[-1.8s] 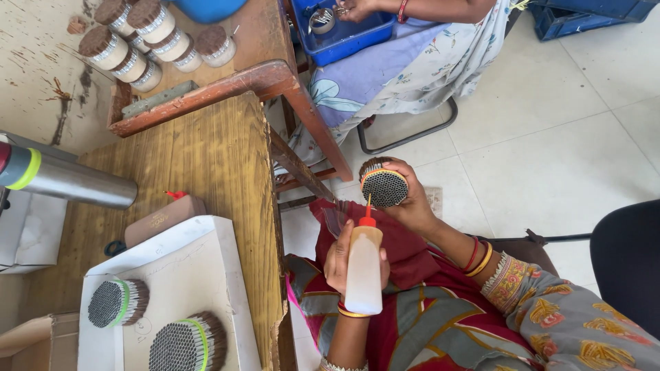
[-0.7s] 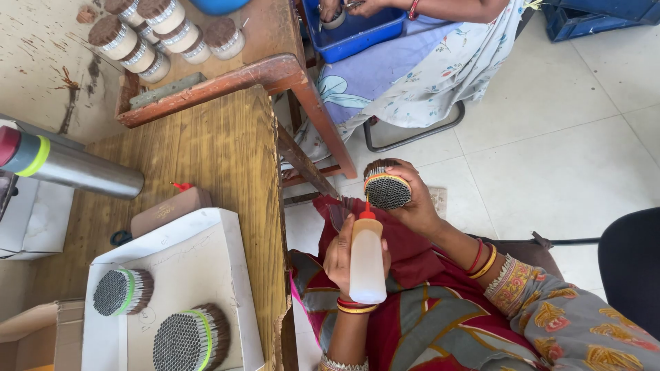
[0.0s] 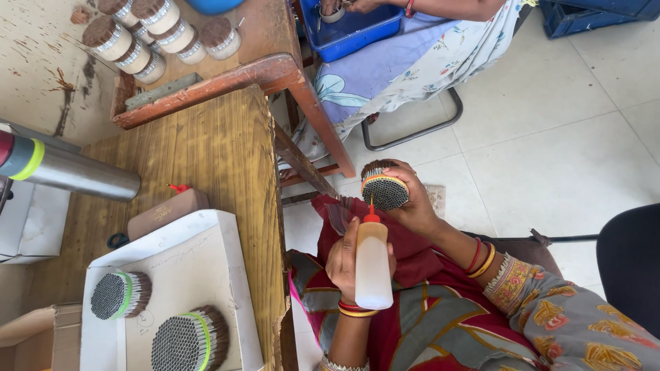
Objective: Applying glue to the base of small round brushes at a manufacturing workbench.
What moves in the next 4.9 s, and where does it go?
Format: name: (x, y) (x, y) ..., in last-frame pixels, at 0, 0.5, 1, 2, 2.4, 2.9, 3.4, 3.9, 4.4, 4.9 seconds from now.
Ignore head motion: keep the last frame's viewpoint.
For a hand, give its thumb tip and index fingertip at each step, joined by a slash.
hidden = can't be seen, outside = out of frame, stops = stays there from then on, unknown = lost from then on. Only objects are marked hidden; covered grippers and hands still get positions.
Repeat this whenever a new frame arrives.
glue squeeze bottle with red nozzle: (372, 263) (370, 264) (372, 264) (329, 255) (352, 263) (380, 245) (397, 234) (370, 266) (337, 337) (365, 334)
small brush bundle with yellow-orange bands: (384, 188) (380, 191) (382, 184) (377, 164) (260, 154) (233, 191) stops
small brush bundle with green band: (120, 295) (120, 295) (120, 295) (120, 295) (120, 295) (120, 295) (112, 328) (216, 236) (365, 236) (363, 249)
left hand: (389, 239)/(360, 224) (386, 241)/(362, 229) (391, 240)/(364, 225) (332, 268)/(342, 251) (349, 262)/(367, 248) (370, 244)/(385, 240) (385, 234)/(384, 225) (368, 261)/(384, 255) (348, 331)/(345, 300) (379, 309)/(349, 292)
right hand: (377, 207)/(385, 172) (373, 209)/(379, 174) (372, 206)/(383, 165) (358, 193)/(374, 141) (271, 172)/(266, 119) (172, 300)/(139, 259) (155, 330)/(82, 318) (238, 264)/(203, 203) (360, 260)/(366, 213) (358, 272)/(363, 226)

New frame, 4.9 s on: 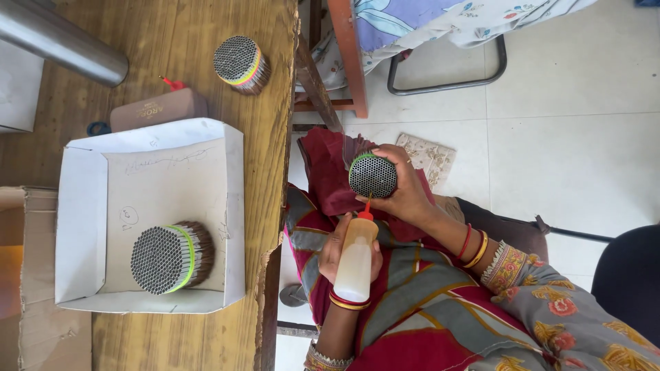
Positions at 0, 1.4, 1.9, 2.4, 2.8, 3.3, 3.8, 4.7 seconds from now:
small brush bundle with green band: (372, 175) (370, 184) (373, 183) (374, 183) (376, 184) (377, 188) (378, 186) (373, 190)
left hand: (376, 238)/(349, 216) (362, 229)/(339, 216) (367, 231)/(344, 217) stops
right hand: (359, 200)/(377, 152) (360, 208)/(370, 161) (363, 207)/(375, 161) (363, 209)/(377, 162) (364, 211)/(377, 163) (365, 211)/(377, 168) (364, 210)/(378, 167) (364, 215)/(375, 174)

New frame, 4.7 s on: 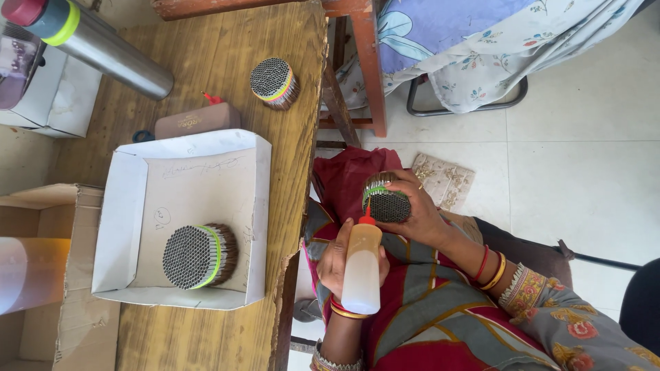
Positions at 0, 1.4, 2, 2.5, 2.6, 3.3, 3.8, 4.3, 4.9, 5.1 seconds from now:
glue squeeze bottle with red nozzle: (362, 266) (382, 269) (376, 266) (366, 260) (366, 261) (361, 267) (358, 264) (364, 262) (367, 265) (369, 261)
small brush bundle with green band: (387, 201) (389, 192) (390, 193) (396, 187) stops
left hand: (380, 240)/(356, 226) (402, 248)/(383, 231) (396, 244)/(371, 222) (386, 237)/(363, 222) (385, 237)/(366, 224) (379, 243)/(353, 224) (376, 240)/(347, 221) (385, 239)/(365, 223) (389, 242)/(372, 228) (389, 238)/(367, 222)
right hand: (377, 226)/(389, 185) (376, 217)/(391, 173) (378, 220)/(391, 176) (380, 212)/(403, 166) (380, 212)/(402, 166) (379, 214)/(400, 171) (379, 213)/(402, 169) (383, 210)/(408, 164) (382, 211)/(407, 167) (382, 213)/(405, 170)

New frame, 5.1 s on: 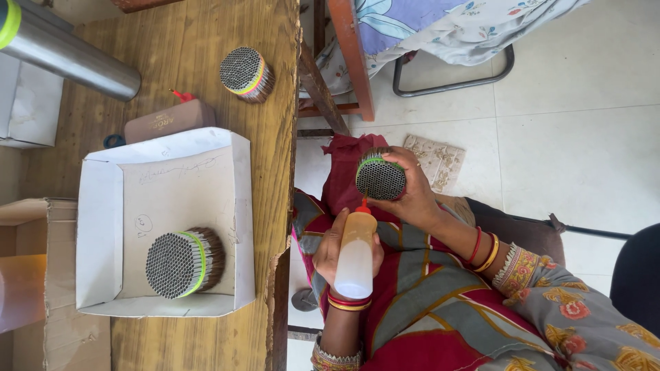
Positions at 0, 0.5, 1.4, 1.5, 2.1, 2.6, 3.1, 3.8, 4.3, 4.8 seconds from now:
glue squeeze bottle with red nozzle: (356, 254) (351, 254) (354, 258) (356, 255) (347, 266) (363, 254) (367, 263) (353, 266) (359, 255) (362, 251)
small brush bundle with green band: (381, 176) (382, 178) (381, 178) (379, 179) (388, 164) (385, 169) (382, 170) (393, 160) (390, 166) (378, 176)
left hand: (375, 229)/(351, 214) (371, 230)/(352, 217) (373, 233)/(358, 222) (374, 229)/(345, 210) (370, 244)/(345, 221) (386, 232)/(358, 209) (393, 243)/(369, 218) (376, 252)/(355, 222) (381, 231)/(356, 212) (380, 230)/(350, 210)
right hand: (367, 202)/(387, 157) (365, 204)/(386, 156) (368, 202)/(388, 155) (368, 204)/(385, 156) (370, 192)/(392, 140) (369, 195)/(389, 145) (367, 194)/(387, 150) (374, 189)/(399, 137) (372, 192)/(397, 142) (367, 196)/(384, 153)

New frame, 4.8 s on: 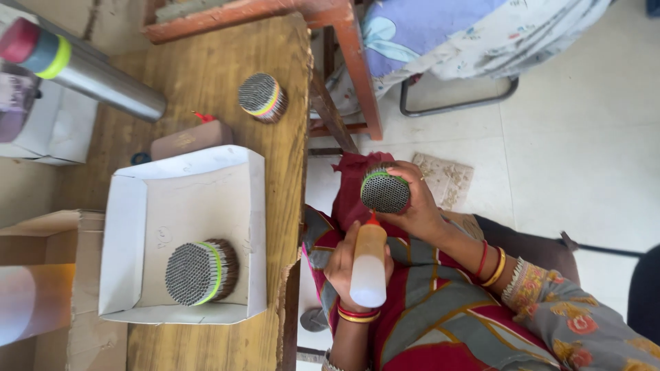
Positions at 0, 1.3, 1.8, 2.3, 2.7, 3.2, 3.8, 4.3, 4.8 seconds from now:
glue squeeze bottle with red nozzle: (369, 263) hidden hidden (358, 262) (342, 296) (371, 282) (349, 294) (353, 279) (351, 286)
small brush bundle with yellow-orange bands: (262, 97) (254, 89) (259, 94) (311, 104) (384, 196) (374, 218) (383, 207) (381, 210) (385, 202)
small brush bundle with green band: (385, 191) (278, 146) stops
right hand: (375, 211)/(390, 170) (264, 125)/(236, 61) (269, 131)/(244, 63) (310, 140)/(302, 76) (374, 219)/(380, 170) (370, 244)/(368, 202) (372, 235)/(377, 189) (371, 238)/(374, 194) (372, 231)/(380, 185)

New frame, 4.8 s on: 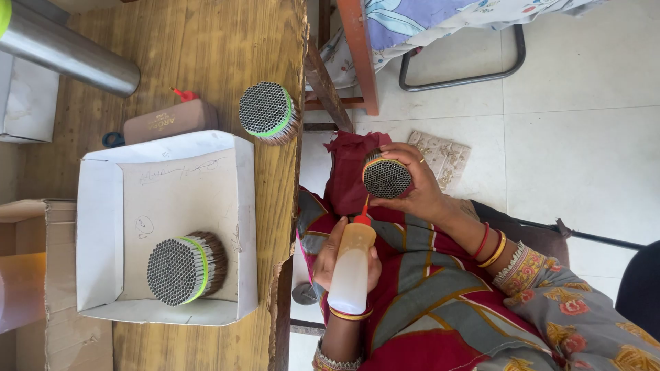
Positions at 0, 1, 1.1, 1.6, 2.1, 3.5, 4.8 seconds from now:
glue squeeze bottle with red nozzle: (352, 266) (359, 255) (359, 255) (363, 250) (356, 253) (334, 240) (330, 248)
small brush bundle with yellow-orange bands: (388, 176) (385, 179) (385, 179) (383, 183) (384, 184) (502, 84) (368, 101)
left hand: (374, 242)/(344, 220) (378, 233)/(352, 216) (377, 233)/(354, 217) (378, 227)/(345, 206) (374, 228)/(351, 213) (352, 236)/(339, 206) (342, 250)/(359, 215)
right hand: (373, 207)/(383, 157) (371, 208)/(383, 159) (371, 208)/(382, 160) (371, 210)/(380, 165) (372, 212)/(379, 164) (446, 121)/(523, 49) (352, 135)/(371, 63)

